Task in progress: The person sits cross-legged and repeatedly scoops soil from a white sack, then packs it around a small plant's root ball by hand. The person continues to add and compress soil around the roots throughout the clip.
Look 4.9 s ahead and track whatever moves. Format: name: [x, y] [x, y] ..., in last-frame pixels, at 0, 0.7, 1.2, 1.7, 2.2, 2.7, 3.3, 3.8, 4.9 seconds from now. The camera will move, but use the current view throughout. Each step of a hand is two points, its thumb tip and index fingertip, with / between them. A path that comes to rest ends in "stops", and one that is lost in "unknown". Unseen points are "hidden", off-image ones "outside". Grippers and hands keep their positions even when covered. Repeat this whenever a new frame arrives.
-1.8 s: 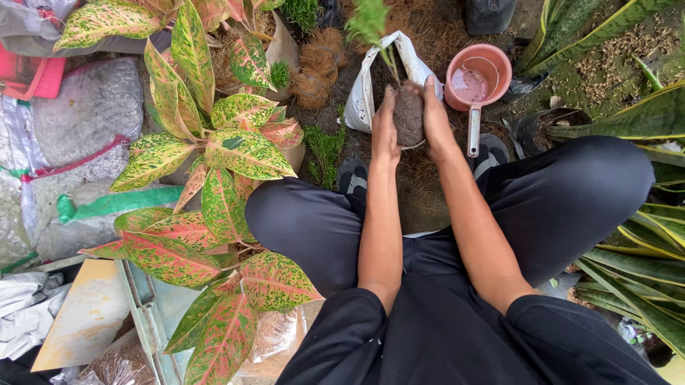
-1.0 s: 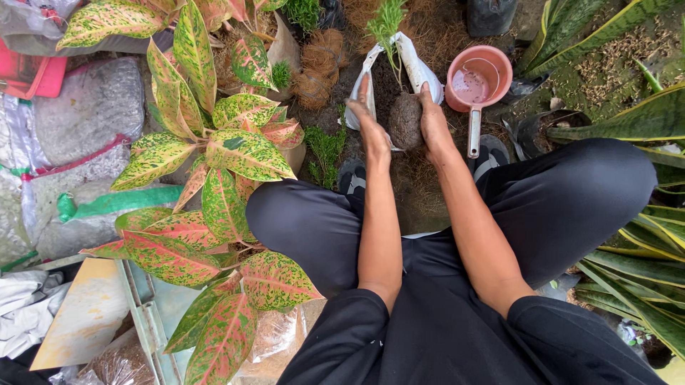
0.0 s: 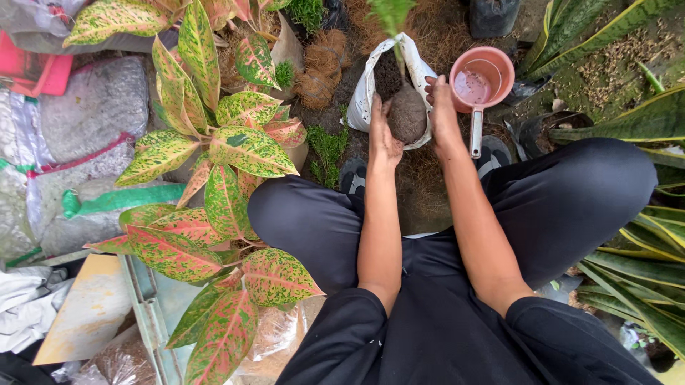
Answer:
small green plant with soil root ball: [407, 111] [415, 105] [413, 109] [439, 97] [435, 102] stops
left hand: [375, 98]/[398, 97] [385, 91]/[391, 82] [391, 99]/[401, 98] [416, 116]/[395, 85] [422, 96]/[389, 75] [425, 99]/[391, 73] [416, 112]/[401, 94] [399, 89]/[389, 104] [386, 82]/[402, 85]
right hand: [444, 78]/[424, 80] [445, 75]/[408, 83] [429, 93]/[404, 99] [469, 83]/[449, 76] [460, 89]/[446, 85] [463, 89]/[445, 83] [466, 92]/[450, 87] [465, 91]/[449, 87] [463, 87]/[448, 80]

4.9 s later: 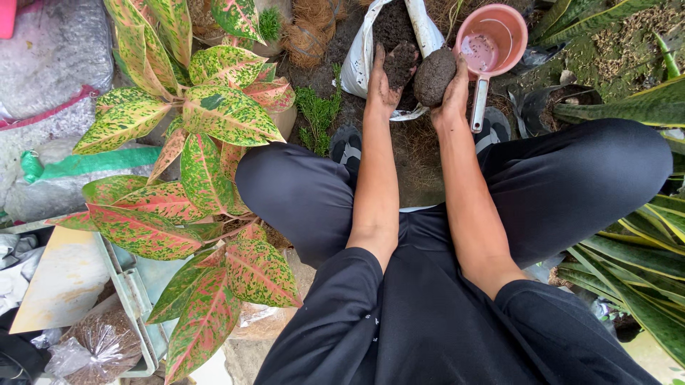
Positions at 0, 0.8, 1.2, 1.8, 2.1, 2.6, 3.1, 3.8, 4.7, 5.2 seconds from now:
small green plant with soil root ball: [436, 75] [421, 72] [417, 74] [419, 78] [421, 79] [417, 79] [422, 78] [433, 75] [412, 86] [417, 85]
left hand: [382, 48]/[398, 51] [393, 71]/[402, 63] [404, 62]/[395, 49] [381, 55]/[391, 53] [405, 53]/[401, 48] [395, 52]/[397, 51] [390, 60]/[389, 55] [409, 118]/[401, 118] [400, 48]/[394, 49] [404, 48]/[400, 45]
right hand: [465, 60]/[449, 49] [443, 54]/[433, 57] [434, 55]/[417, 62] [440, 53]/[416, 56] [440, 53]/[417, 55] [437, 54]/[416, 56] [444, 53]/[421, 55] [459, 48]/[435, 53] [426, 63]/[405, 64] [430, 67]/[413, 74]

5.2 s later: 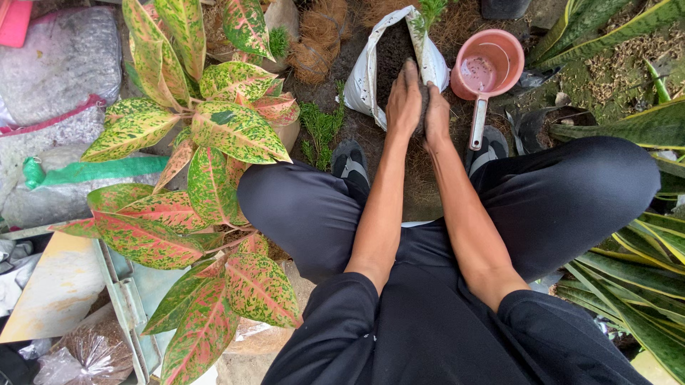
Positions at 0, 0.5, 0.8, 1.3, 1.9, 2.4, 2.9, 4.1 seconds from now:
left hand: [408, 65]/[405, 62] [414, 63]/[413, 53] [415, 64]/[411, 48] [408, 71]/[406, 56] [383, 72]/[407, 42] [394, 65]/[399, 51] [371, 62]/[400, 54] [384, 64]/[382, 68]
right hand: [433, 83]/[416, 89] [441, 81]/[421, 76] [441, 80]/[420, 72] [439, 79]/[418, 76] [446, 75]/[424, 74] [439, 77]/[423, 70] [435, 75]/[414, 75] [430, 81]/[418, 89]

